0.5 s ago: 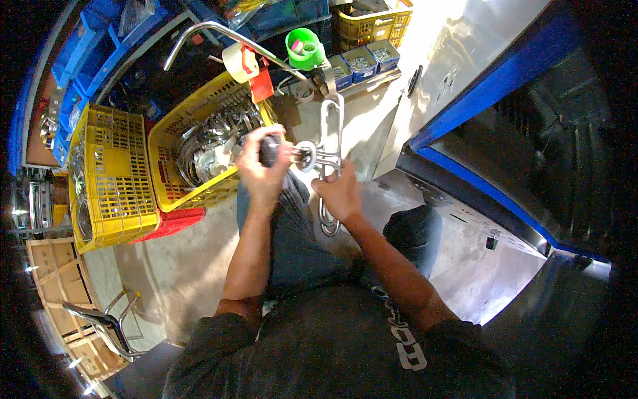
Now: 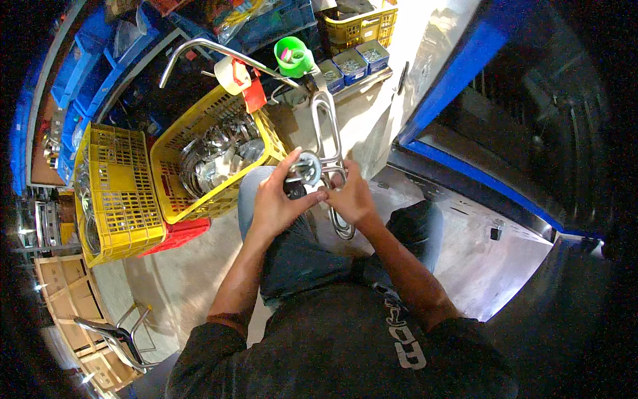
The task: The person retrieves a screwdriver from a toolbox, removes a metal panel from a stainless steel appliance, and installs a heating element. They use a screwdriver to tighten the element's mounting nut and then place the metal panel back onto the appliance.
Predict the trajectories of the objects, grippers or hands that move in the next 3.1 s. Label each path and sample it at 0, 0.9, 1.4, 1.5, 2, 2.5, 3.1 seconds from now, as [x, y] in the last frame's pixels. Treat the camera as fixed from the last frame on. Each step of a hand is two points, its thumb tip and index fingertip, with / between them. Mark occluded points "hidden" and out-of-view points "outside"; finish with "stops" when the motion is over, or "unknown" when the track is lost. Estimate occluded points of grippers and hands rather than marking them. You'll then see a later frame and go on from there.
looped steel heating element: [329, 165] [328, 186] [423, 199] [427, 194] [438, 192] [435, 192] [511, 136]
round black cap: hidden hidden [352, 246] [365, 246] [382, 224] [366, 195] [350, 166]
left hand: [317, 196]/[298, 152] [293, 255]/[273, 235] [380, 272]/[383, 207] [387, 262]/[396, 212] [399, 240]/[418, 207] [400, 237]/[420, 204] [357, 150]/[362, 132]
right hand: [320, 190]/[344, 165] [324, 251]/[343, 211] [379, 246]/[404, 212] [382, 236]/[406, 209] [404, 230]/[421, 210] [415, 214]/[422, 204] [501, 136]/[500, 137]

